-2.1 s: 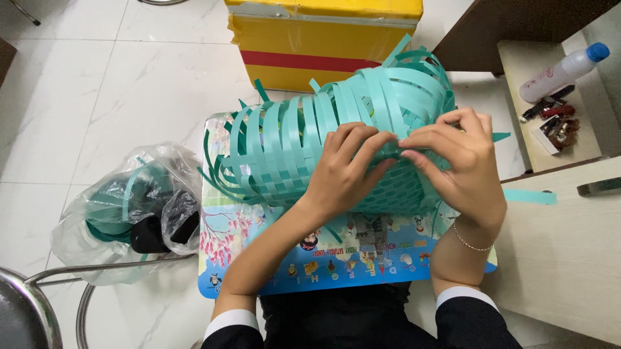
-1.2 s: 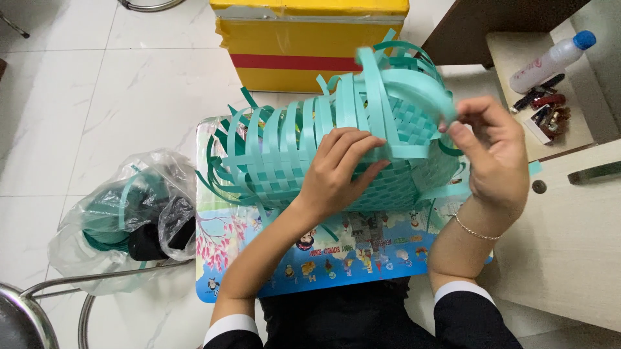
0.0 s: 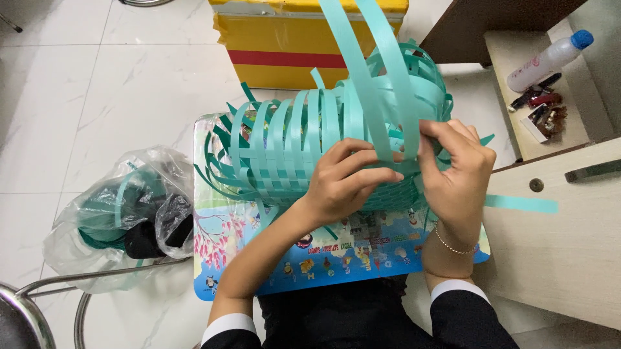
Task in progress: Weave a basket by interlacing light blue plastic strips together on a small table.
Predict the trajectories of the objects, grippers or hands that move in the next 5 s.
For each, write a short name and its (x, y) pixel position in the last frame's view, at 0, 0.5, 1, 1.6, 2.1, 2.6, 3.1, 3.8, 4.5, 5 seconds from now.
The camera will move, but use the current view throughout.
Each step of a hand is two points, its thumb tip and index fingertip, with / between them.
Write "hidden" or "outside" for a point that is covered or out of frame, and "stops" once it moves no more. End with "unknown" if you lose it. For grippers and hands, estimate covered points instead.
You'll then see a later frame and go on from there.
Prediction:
left hand: (380, 164)/(397, 175) (383, 161)/(391, 158) (384, 164)/(392, 153) (389, 173)/(392, 167) (394, 189)/(405, 184) (385, 176)/(381, 170) (389, 166)/(377, 145) (392, 169)/(378, 166) (378, 164)/(365, 159) (376, 164)/(363, 170)
right hand: (420, 131)/(413, 131) (396, 145)/(421, 122) (401, 147)/(428, 130) (386, 151)/(387, 142) (401, 169)/(414, 170) (405, 162)/(431, 146) (406, 161)/(433, 139) (398, 154)/(418, 134) (371, 152)/(365, 142) (365, 152)/(376, 150)

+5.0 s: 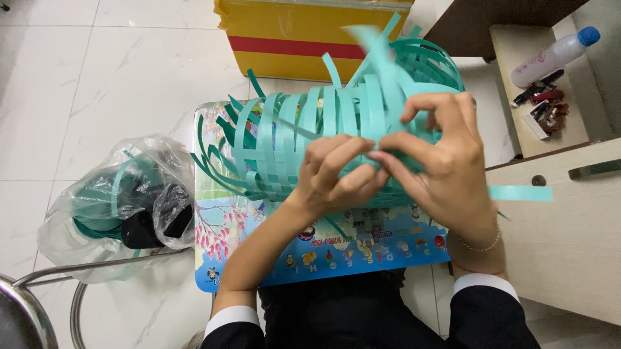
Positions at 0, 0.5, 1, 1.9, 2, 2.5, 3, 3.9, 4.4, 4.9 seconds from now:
light blue woven plastic strip basket: (343, 142) (349, 143) (345, 139) (346, 139) (347, 139) (348, 138) (340, 138) (355, 133) stops
left hand: (382, 161)/(369, 167) (375, 150)/(370, 125) (374, 143)/(372, 129) (373, 136)/(373, 127) (376, 140)/(376, 131) (357, 140)/(374, 130) (339, 128)/(345, 127) (349, 160)/(354, 134) (356, 131)/(351, 123) (369, 132)/(362, 112)
right hand: (371, 148)/(382, 146) (391, 140)/(401, 150) (395, 121)/(410, 130) (391, 124)/(394, 129) (398, 134)/(395, 137) (377, 145)/(368, 143) (368, 139)/(358, 138) (371, 123)/(366, 107) (377, 131)/(372, 119) (378, 122)/(379, 117)

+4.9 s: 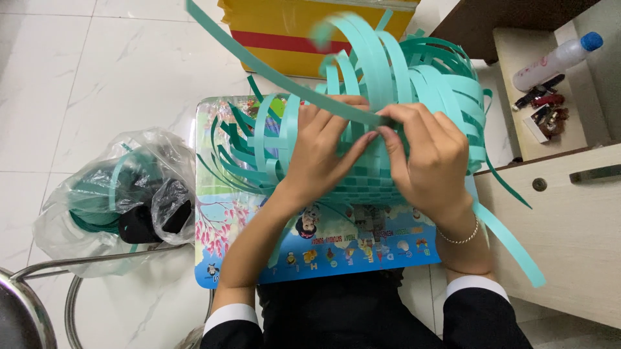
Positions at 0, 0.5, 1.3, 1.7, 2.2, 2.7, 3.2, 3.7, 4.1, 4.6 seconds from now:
light blue woven plastic strip basket: (361, 134) (364, 131) (357, 133) (352, 132) (349, 133) (347, 130) (351, 129) (350, 132) (353, 135) (366, 135)
left hand: (373, 131)/(367, 112) (367, 144)/(377, 144) (363, 130)/(357, 121) (350, 142)/(341, 146) (358, 175)/(358, 148) (357, 208)/(362, 156) (363, 194)/(363, 141) (343, 153)/(343, 120) (352, 172)/(348, 165) (356, 147)/(338, 131)
right hand: (384, 122)/(384, 117) (390, 111)/(393, 98) (381, 134)/(384, 113) (331, 170)/(322, 167) (334, 171)/(330, 170) (306, 152)/(302, 116) (316, 149)/(313, 117) (323, 157)/(321, 128) (352, 124)/(338, 106) (353, 130)/(351, 115)

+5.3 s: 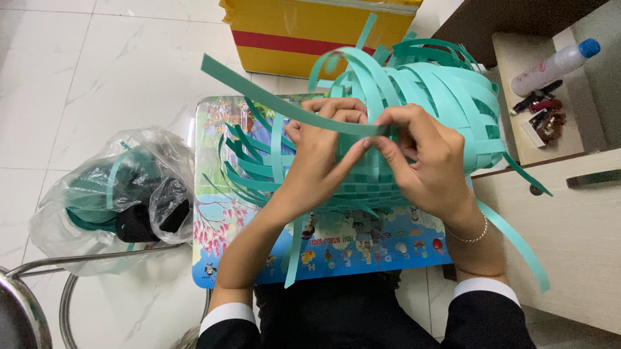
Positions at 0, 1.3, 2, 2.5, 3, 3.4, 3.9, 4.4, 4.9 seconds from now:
left hand: (370, 137)/(366, 125) (397, 168)/(405, 171) (371, 141)/(386, 131) (355, 128)/(357, 126) (355, 131)/(354, 128) (352, 135)/(366, 126) (367, 139)/(369, 128) (349, 133)/(366, 125) (361, 125)/(357, 117)
right hand: (372, 136)/(382, 127) (378, 109)/(380, 107) (371, 131)/(357, 133) (389, 128)/(368, 132) (383, 130)/(370, 130) (385, 130)/(378, 127) (389, 122)/(386, 122) (392, 114)/(391, 115) (406, 108)/(400, 116)

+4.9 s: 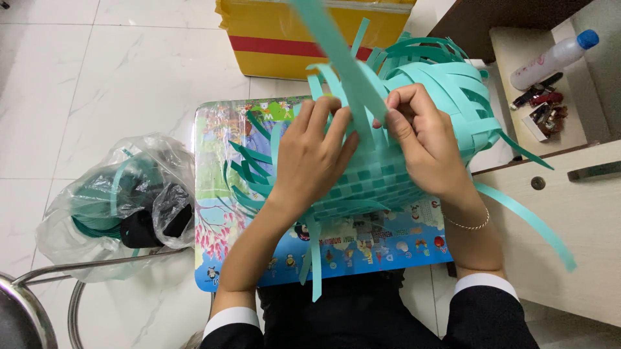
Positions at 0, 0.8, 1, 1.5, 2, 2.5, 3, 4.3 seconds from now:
light blue woven plastic strip basket: (373, 139) (369, 138) (365, 138) (359, 139) (357, 139) (362, 137) (377, 137) (377, 136)
left hand: (350, 126)/(345, 118) (329, 134)/(336, 129) (317, 144)/(336, 127) (334, 122)/(332, 120) (333, 141)/(335, 131) (326, 177)/(324, 180) (343, 135)/(342, 118) (351, 128)/(347, 123)
right hand: (393, 108)/(388, 115) (365, 121)/(359, 121) (363, 124)/(351, 128) (364, 142)/(351, 116) (330, 163)/(341, 152) (338, 132)/(340, 129) (349, 130)/(350, 129) (358, 123)/(357, 123)

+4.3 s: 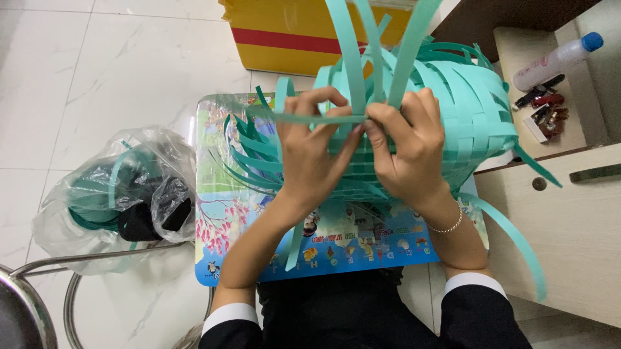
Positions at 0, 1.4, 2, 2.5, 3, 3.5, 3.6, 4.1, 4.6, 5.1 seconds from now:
light blue woven plastic strip basket: (386, 132) (383, 130) (378, 132) (385, 131) (386, 134) (386, 136) (386, 136) (389, 134) (398, 128) (387, 131)
left hand: (360, 124)/(357, 118) (355, 116)/(360, 108) (345, 130)/(344, 132) (341, 175)/(334, 181) (346, 137)/(341, 119) (346, 138)/(329, 111) (344, 140)/(325, 116) (355, 139)/(340, 116) (359, 142)/(371, 155) (352, 125)/(368, 130)
right hand: (368, 119)/(366, 118) (374, 122)/(374, 126) (329, 146)/(346, 158) (352, 130)/(354, 126) (355, 132)/(354, 122) (353, 143)/(352, 136) (350, 143)/(350, 138) (363, 131)/(364, 130) (401, 104)/(397, 108) (380, 131)/(365, 126)

